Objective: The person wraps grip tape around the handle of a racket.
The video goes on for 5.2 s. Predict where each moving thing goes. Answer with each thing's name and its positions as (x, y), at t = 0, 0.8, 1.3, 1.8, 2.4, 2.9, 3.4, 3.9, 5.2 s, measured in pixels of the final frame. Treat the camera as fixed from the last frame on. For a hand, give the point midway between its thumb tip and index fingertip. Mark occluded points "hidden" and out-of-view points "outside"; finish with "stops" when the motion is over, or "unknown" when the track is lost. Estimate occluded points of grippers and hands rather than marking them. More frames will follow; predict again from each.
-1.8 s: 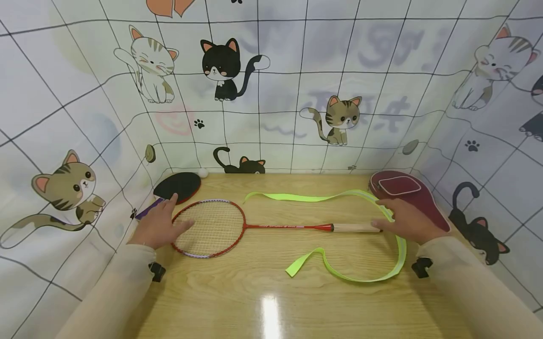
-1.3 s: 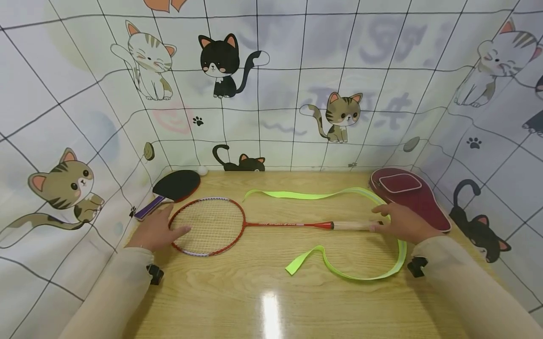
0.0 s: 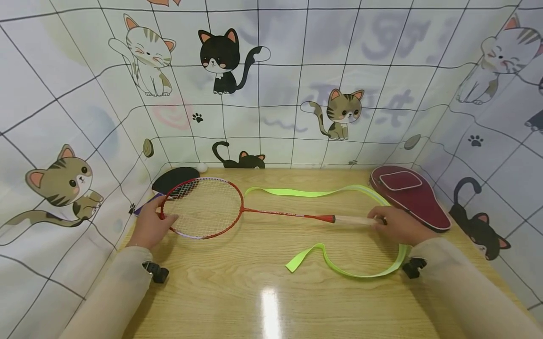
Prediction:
red badminton racket: (265, 212) (262, 199) (256, 196) (252, 191) (248, 191) (244, 188) (238, 189) (234, 187) (227, 184)
left hand: (174, 205) (158, 184) (162, 189) (168, 186) (169, 180) (196, 190) (232, 193) (252, 199) (266, 210)
right hand: (374, 223) (366, 221) (358, 223) (352, 227) (334, 232) (327, 235) (323, 237) (317, 238) (304, 246)

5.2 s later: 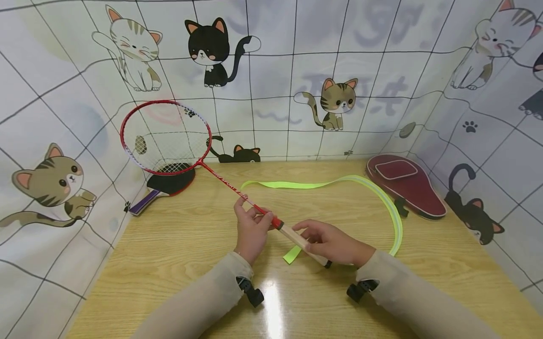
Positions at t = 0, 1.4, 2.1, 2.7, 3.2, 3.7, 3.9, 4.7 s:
right hand: (301, 238) (303, 222) (289, 204) (283, 218) (278, 224) stops

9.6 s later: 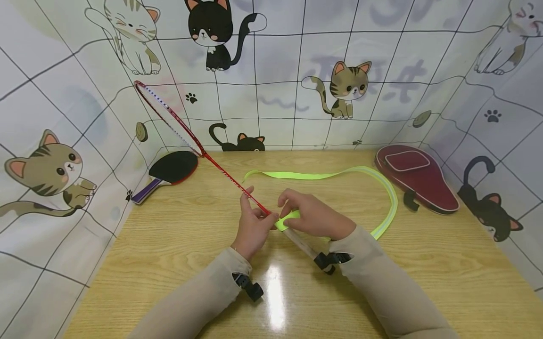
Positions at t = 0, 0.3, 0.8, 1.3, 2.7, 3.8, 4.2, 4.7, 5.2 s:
red badminton racket: (225, 173) (227, 172) (230, 173) (233, 167) (233, 166) (232, 164) (233, 163) (224, 168) (220, 170)
right hand: (286, 215) (284, 215) (280, 217) (281, 215) (300, 208) (280, 215) stops

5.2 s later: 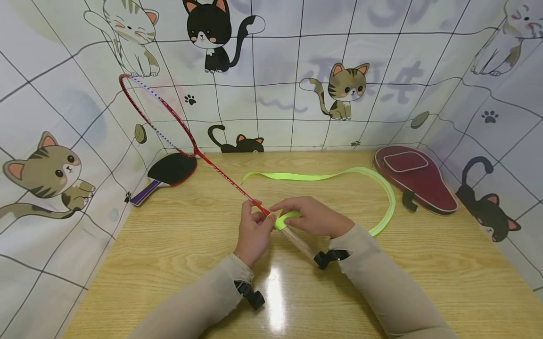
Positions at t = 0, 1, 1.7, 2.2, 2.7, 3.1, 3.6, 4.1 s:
neon yellow-green grip tape: (383, 183) (385, 185) (384, 188) (385, 190) (383, 192) (382, 193) stops

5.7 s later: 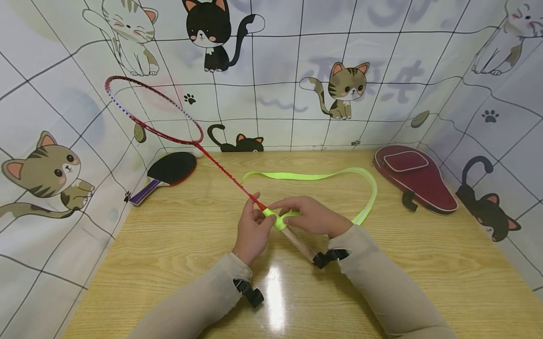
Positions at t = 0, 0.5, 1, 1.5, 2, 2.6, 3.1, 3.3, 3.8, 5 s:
neon yellow-green grip tape: (373, 197) (373, 196) (371, 197) (370, 196) (368, 196) (366, 196) (365, 196) (366, 196) (364, 197) (358, 198)

